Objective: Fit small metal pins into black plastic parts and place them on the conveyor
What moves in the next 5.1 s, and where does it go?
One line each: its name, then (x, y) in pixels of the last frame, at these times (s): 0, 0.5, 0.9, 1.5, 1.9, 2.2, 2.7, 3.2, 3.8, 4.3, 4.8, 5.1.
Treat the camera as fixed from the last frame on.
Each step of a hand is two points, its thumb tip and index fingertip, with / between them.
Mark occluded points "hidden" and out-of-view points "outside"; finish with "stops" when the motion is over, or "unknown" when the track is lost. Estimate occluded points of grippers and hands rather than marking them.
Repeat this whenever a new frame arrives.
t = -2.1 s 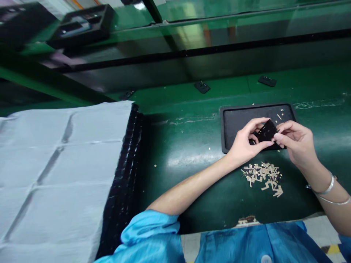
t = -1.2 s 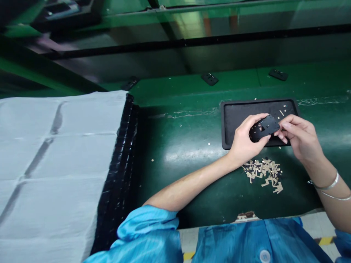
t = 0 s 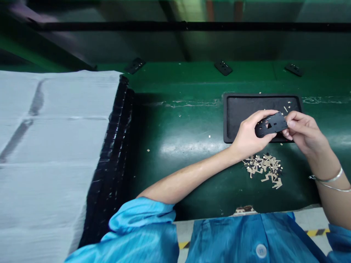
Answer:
black plastic part: (271, 125) (271, 125) (270, 125) (272, 124) (272, 124) (269, 113) (307, 53) stops
black plastic part: (223, 68) (223, 68) (223, 68) (223, 68) (223, 68) (223, 68) (223, 68) (262, 54) (251, 50) (254, 159) (251, 171) (251, 171)
left hand: (275, 133)/(279, 115) (274, 133)/(277, 115) (274, 133)/(278, 116) (276, 118)/(274, 129) (276, 118)/(273, 129) (266, 108)/(261, 114) (254, 68)/(248, 60) (254, 75)/(247, 58) (243, 60)/(245, 62) (256, 148)/(250, 143) (252, 144)/(246, 148) (253, 117)/(255, 119)
right hand: (287, 123)/(287, 126) (288, 116)/(288, 125) (285, 120)/(287, 126) (285, 122)/(282, 126) (281, 124)/(282, 127) (281, 123)/(281, 126) (270, 128)/(268, 133) (266, 129)/(264, 134) (272, 122)/(270, 127) (265, 127)/(262, 127) (257, 126)/(256, 131) (264, 122)/(259, 124)

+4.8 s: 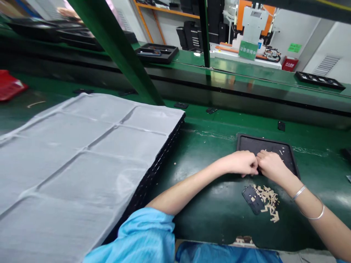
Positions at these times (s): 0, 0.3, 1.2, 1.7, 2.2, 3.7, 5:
black plastic part: (253, 199) (253, 199) (253, 199) (253, 199) (253, 199) (253, 199) (259, 209)
left hand: (255, 175)/(250, 177) (257, 153)/(258, 155) (268, 161)/(264, 164) (264, 163)/(264, 166) (263, 164)/(263, 168) (265, 161)/(263, 163) (256, 207)/(267, 201)
right hand: (259, 161)/(258, 166) (265, 159)/(261, 160) (266, 163)/(266, 167) (266, 162)/(265, 163) (266, 163)/(265, 164) (276, 158)/(273, 156) (280, 158)/(281, 158)

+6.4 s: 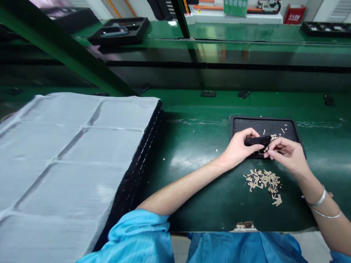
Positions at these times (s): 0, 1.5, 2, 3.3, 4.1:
black plastic part: (258, 141) (265, 146) (264, 147) (269, 152) (265, 145)
left hand: (265, 148)/(259, 143) (269, 153)/(263, 147) (269, 153)/(263, 148) (275, 158)/(266, 150) (268, 154)/(268, 134)
right hand: (267, 151)/(270, 152) (273, 144)/(275, 146) (272, 144)/(274, 145) (275, 148)/(277, 148) (274, 150)/(279, 150)

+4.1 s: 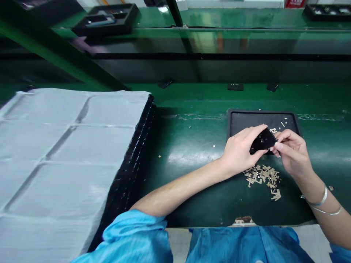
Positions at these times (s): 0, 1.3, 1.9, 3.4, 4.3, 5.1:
black plastic part: (263, 140) (257, 129) (348, 83) stops
left hand: (267, 149)/(267, 128) (271, 146)/(268, 121) (259, 137)/(262, 133) (270, 146)/(266, 147) (266, 144)/(265, 150) (266, 146)/(263, 152)
right hand: (274, 145)/(278, 145) (266, 139)/(261, 138) (310, 81)/(312, 93) (268, 146)/(266, 142) (270, 143)/(269, 140) (277, 139)/(273, 141)

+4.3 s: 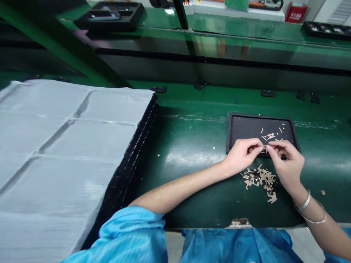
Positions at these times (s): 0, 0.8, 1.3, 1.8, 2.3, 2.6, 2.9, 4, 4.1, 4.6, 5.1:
black plastic part: (268, 94) (268, 94) (268, 94) (268, 94) (268, 94) (268, 94) (268, 94) (271, 110) (268, 124) (269, 134) (269, 134)
left hand: (264, 148)/(263, 154) (264, 150)/(261, 155) (259, 149)/(260, 155) (262, 145)/(254, 150) (264, 154)/(254, 157) (265, 146)/(262, 146) (262, 140)/(254, 145) (278, 114)/(270, 105) (272, 123)/(262, 120) (273, 142)/(266, 139) (271, 142)/(267, 139)
right hand: (269, 147)/(267, 144) (275, 144)/(271, 145) (265, 151)/(261, 150) (273, 146)/(266, 141) (264, 157)/(263, 158) (267, 154)/(267, 156) (267, 154)/(266, 159) (276, 151)/(275, 156) (275, 148)/(275, 152) (276, 138)/(276, 141) (276, 139)/(278, 141)

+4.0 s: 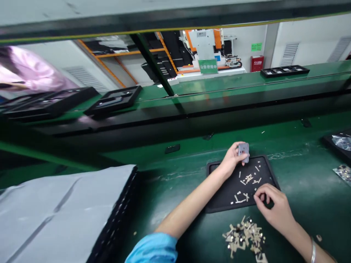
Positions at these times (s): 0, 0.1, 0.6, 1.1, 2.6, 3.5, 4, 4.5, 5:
black plastic part: (243, 152) (240, 170) (239, 186) (237, 187) (235, 190) (237, 193) (238, 186) (235, 188) (238, 186)
left hand: (250, 154)/(245, 144) (245, 167)/(240, 162) (249, 190)/(243, 186) (247, 190)/(243, 186) (248, 190)/(243, 184) (248, 195)/(245, 184) (253, 194)/(247, 174) (246, 191)/(249, 177) (251, 198)/(249, 174)
right hand: (258, 195)/(257, 202) (257, 191)/(257, 195) (252, 182)/(253, 185) (252, 183)/(254, 185) (252, 181)/(254, 183) (251, 186)/(255, 185) (250, 186)/(255, 185) (248, 187)/(254, 190) (249, 186)/(252, 189)

